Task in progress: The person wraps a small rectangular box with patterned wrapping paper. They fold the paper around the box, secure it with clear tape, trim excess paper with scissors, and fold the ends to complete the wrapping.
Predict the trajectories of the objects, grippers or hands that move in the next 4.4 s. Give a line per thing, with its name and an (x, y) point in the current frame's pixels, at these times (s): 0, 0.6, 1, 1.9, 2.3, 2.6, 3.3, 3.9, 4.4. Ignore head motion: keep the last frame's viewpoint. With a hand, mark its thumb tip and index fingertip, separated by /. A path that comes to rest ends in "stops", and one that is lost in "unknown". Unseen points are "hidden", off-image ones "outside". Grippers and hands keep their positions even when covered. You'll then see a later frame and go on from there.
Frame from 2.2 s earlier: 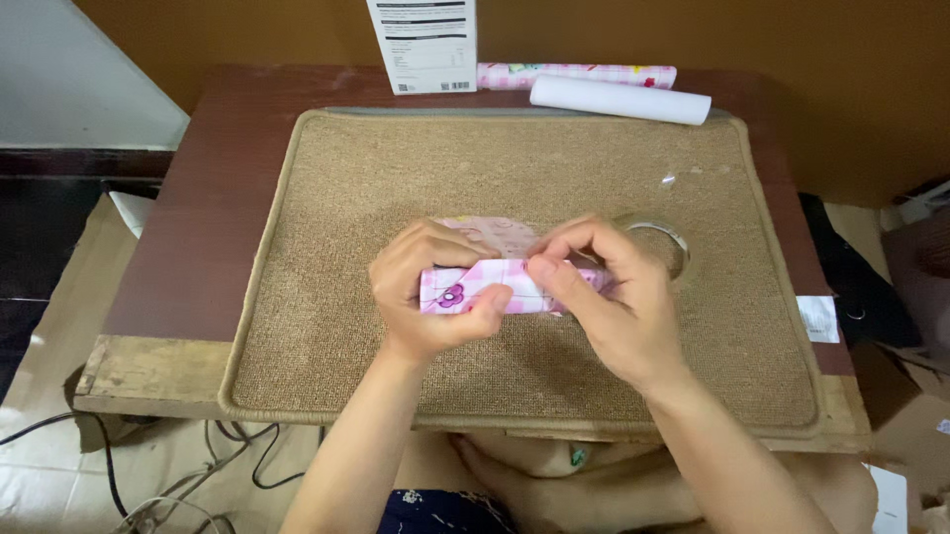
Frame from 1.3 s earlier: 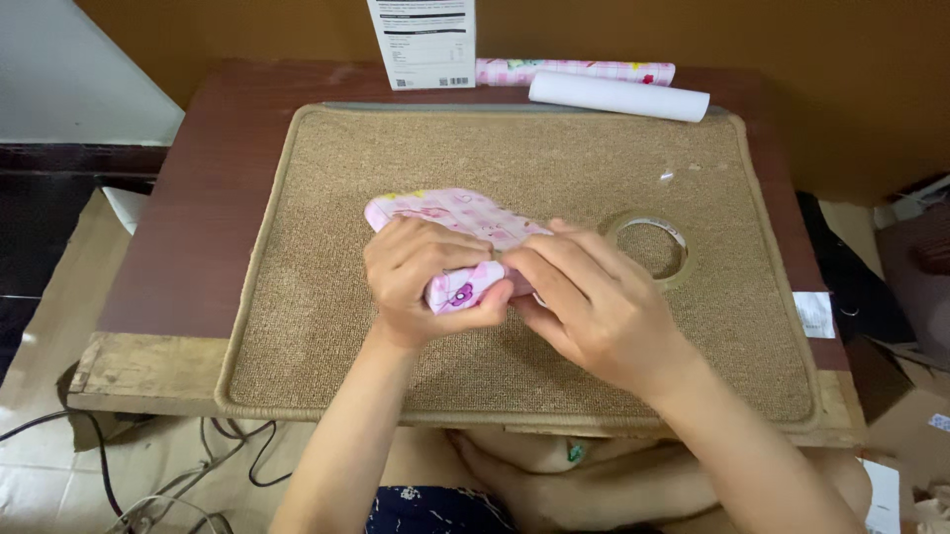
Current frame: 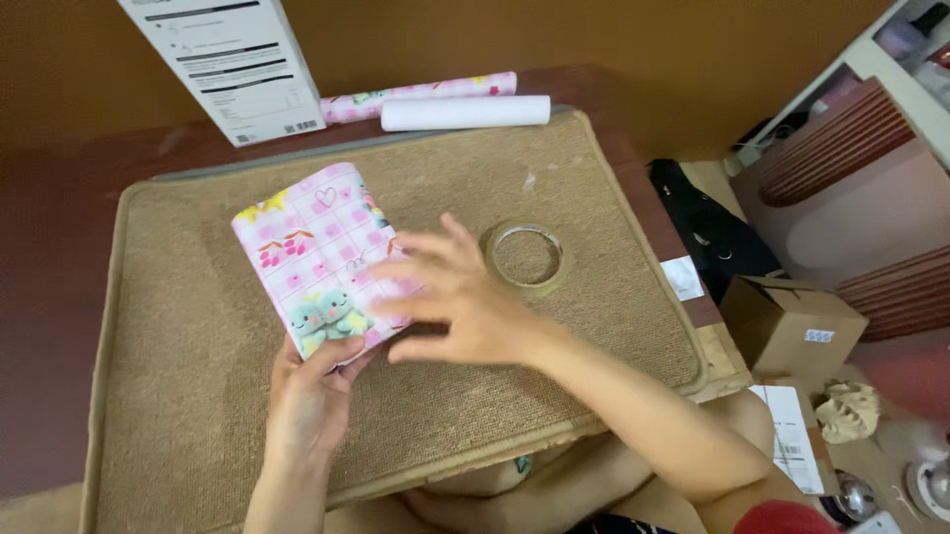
box in pink patterned wrapping paper: (327, 264) (325, 259) (321, 253) (292, 258) (294, 259) (292, 259) (287, 258) (289, 259) (296, 256)
small piece of clear tape: (530, 181) (533, 172) (527, 168) (354, 324) (357, 323) (354, 320) (355, 318) hidden hidden
left hand: (352, 337)/(336, 297) (352, 337)/(329, 295) (354, 332)/(323, 287) (349, 327)/(320, 295) (349, 324)/(321, 293) (349, 326)/(321, 294) (348, 327)/(315, 290) stops
right hand: (400, 362)/(381, 321) (539, 181)/(531, 174) (531, 174)/(538, 158) (359, 334)/(379, 316) (364, 329)/(378, 312) (364, 326)/(379, 306) (369, 323)/(382, 304) (369, 334)/(405, 300) (373, 286)/(402, 217)

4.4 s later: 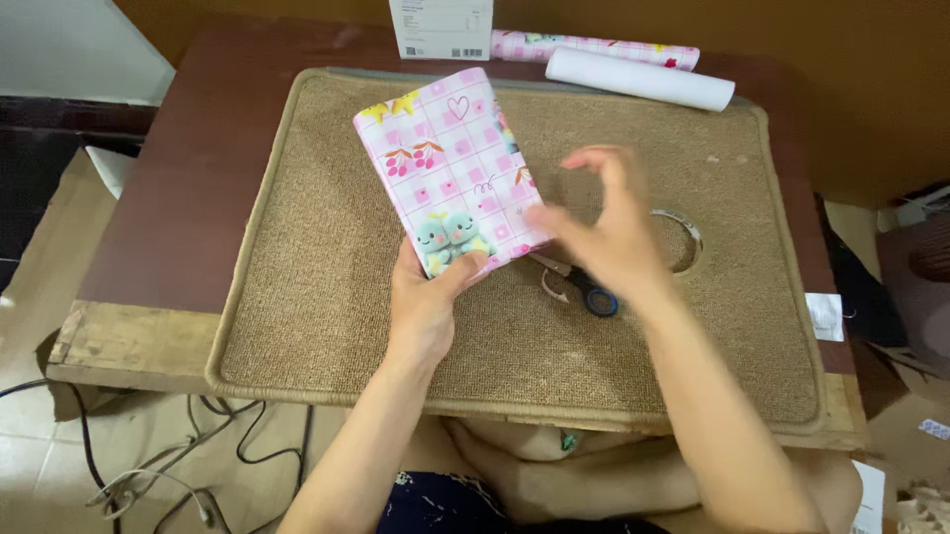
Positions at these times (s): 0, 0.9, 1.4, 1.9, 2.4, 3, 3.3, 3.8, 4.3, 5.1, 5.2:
box in pink patterned wrapping paper: (453, 175) (505, 155) (503, 129) (491, 143) (515, 181) (523, 202) (525, 198) (522, 194) stops
left hand: (475, 254)/(452, 217) (484, 204)/(458, 148) (540, 234)/(475, 153) (483, 213)/(459, 154) (490, 199)/(463, 145) (492, 210)/(477, 160) (489, 211)/(476, 171) (490, 213)/(462, 154) (490, 215)/(437, 154) (487, 212)/(435, 170) (488, 211)/(436, 170)
right hand: (522, 224)/(568, 165) (533, 218)/(550, 168) (509, 226)/(543, 174) (546, 201)/(577, 134) (559, 204)/(603, 149) (563, 199)/(575, 154) (562, 205)/(580, 148) (602, 151)/(598, 96) (535, 134)/(542, 106) (601, 202)/(624, 164) (589, 205)/(616, 166)

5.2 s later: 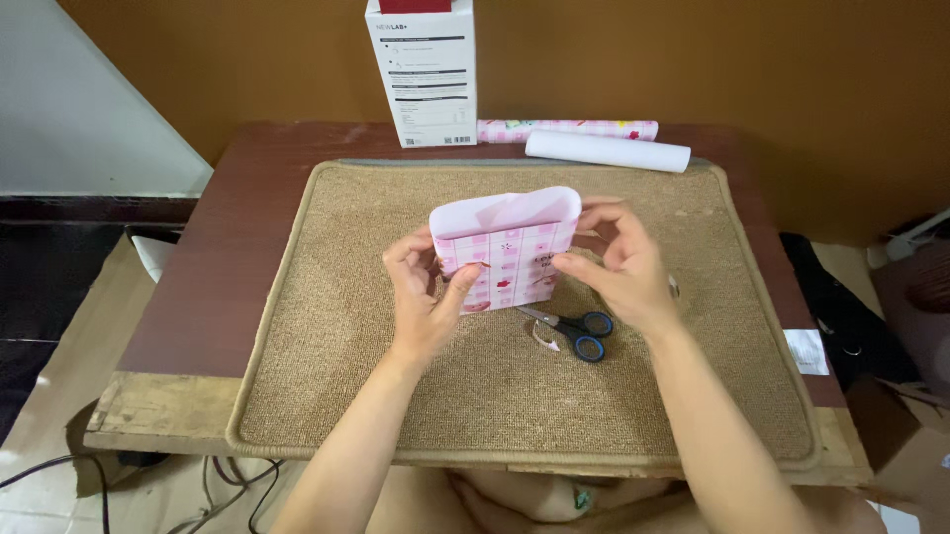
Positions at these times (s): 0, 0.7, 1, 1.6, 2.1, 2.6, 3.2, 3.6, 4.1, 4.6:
left hand: (476, 272)/(430, 240) (463, 266)/(453, 250) (468, 271)/(453, 248) (473, 274)/(460, 252) (473, 270)/(462, 250) (465, 265)/(455, 253) (470, 250)/(455, 241) (475, 239)/(461, 226) stops
right hand: (562, 261)/(580, 227) (558, 248)/(558, 235) (560, 231)/(554, 229) (499, 212)/(499, 184) (560, 196)/(567, 175) (545, 252)/(542, 231) (545, 242)/(546, 232) (547, 228)/(545, 214) (540, 244)/(554, 216) (546, 238)/(550, 219)

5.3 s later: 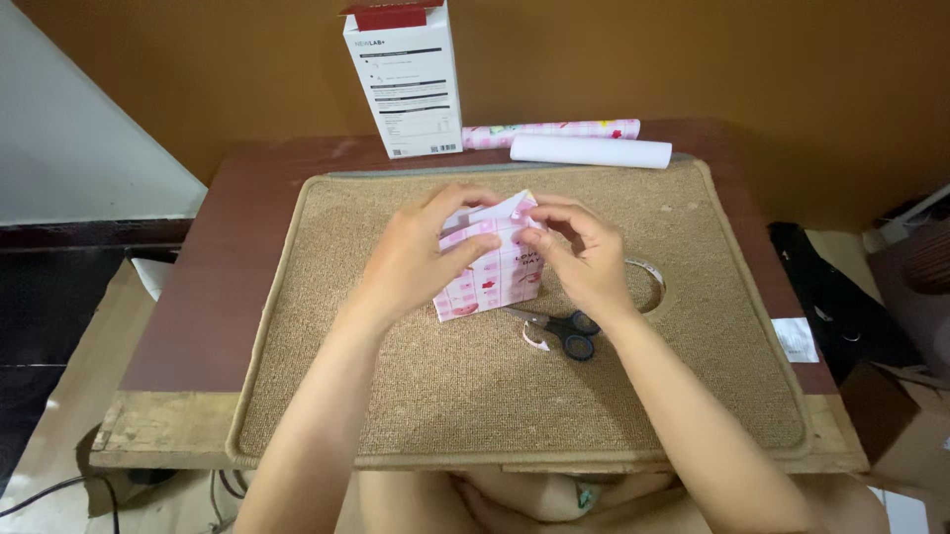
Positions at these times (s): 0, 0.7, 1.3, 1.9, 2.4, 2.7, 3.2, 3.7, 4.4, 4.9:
box in pink patterned wrapping paper: (488, 261) (490, 266) (492, 264) (489, 266) (491, 261) (494, 275) (494, 282) stops
left hand: (499, 242)/(493, 195) (499, 235)/(493, 216) (496, 236)/(493, 221) (494, 232)/(495, 185) (455, 230)/(458, 219) (454, 221)/(460, 211) (449, 232)/(458, 224) (442, 239)/(449, 232) (486, 234)/(483, 214) (478, 237)/(475, 230)
right hand: (529, 234)/(527, 215) (519, 203)/(512, 174) (525, 247)/(531, 233) (509, 226)/(503, 207) (517, 213)/(507, 204) (517, 209)/(505, 202) (523, 216)/(499, 213) (524, 223)/(498, 223) (522, 234)/(502, 225) (537, 226)/(525, 217)

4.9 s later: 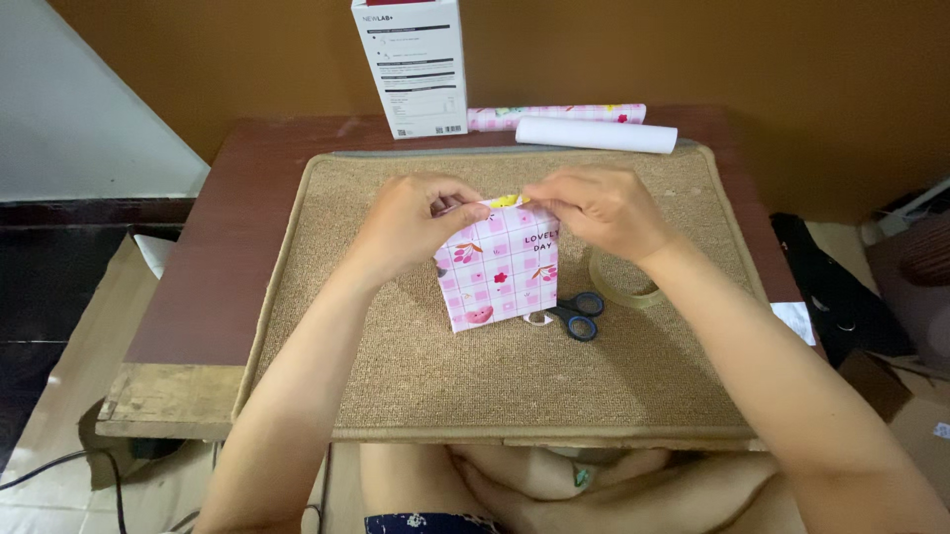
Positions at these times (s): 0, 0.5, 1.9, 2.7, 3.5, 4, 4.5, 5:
box in pink patterned wrapping paper: (497, 263) (500, 263) (498, 267) (501, 259) (502, 249) (502, 249) (505, 250) (502, 238)
left hand: (484, 214)/(480, 208) (481, 219)/(482, 217) (486, 225)/(492, 216) (489, 215)/(490, 203) (454, 220)/(461, 203) (446, 204)/(455, 198) (476, 204)/(476, 197) (460, 208)/(465, 189)
right hand: (542, 205)/(530, 195) (525, 203)/(519, 193) (529, 211)/(516, 189) (519, 205)/(513, 193) (522, 201)/(524, 197) (520, 199)/(525, 195) (525, 201)/(530, 196) (522, 209)/(525, 190)

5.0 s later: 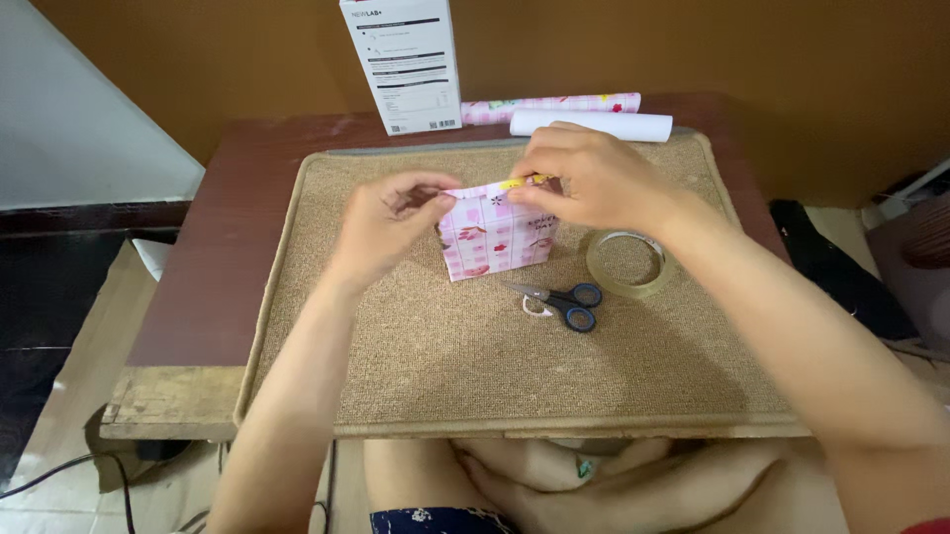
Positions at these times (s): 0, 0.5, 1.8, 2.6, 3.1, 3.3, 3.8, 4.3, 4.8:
left hand: (454, 203)/(458, 183) (458, 220)/(435, 195) (470, 237)/(451, 203) (472, 224)/(462, 214) (470, 225)/(463, 206) stops
right hand: (517, 202)/(519, 182) (528, 184)/(526, 173) (500, 229)/(511, 198) (495, 180)/(502, 191) (505, 166)/(496, 152) (552, 158)/(554, 153) (534, 211)/(534, 195) (551, 191)/(529, 193) (545, 192)/(545, 188)

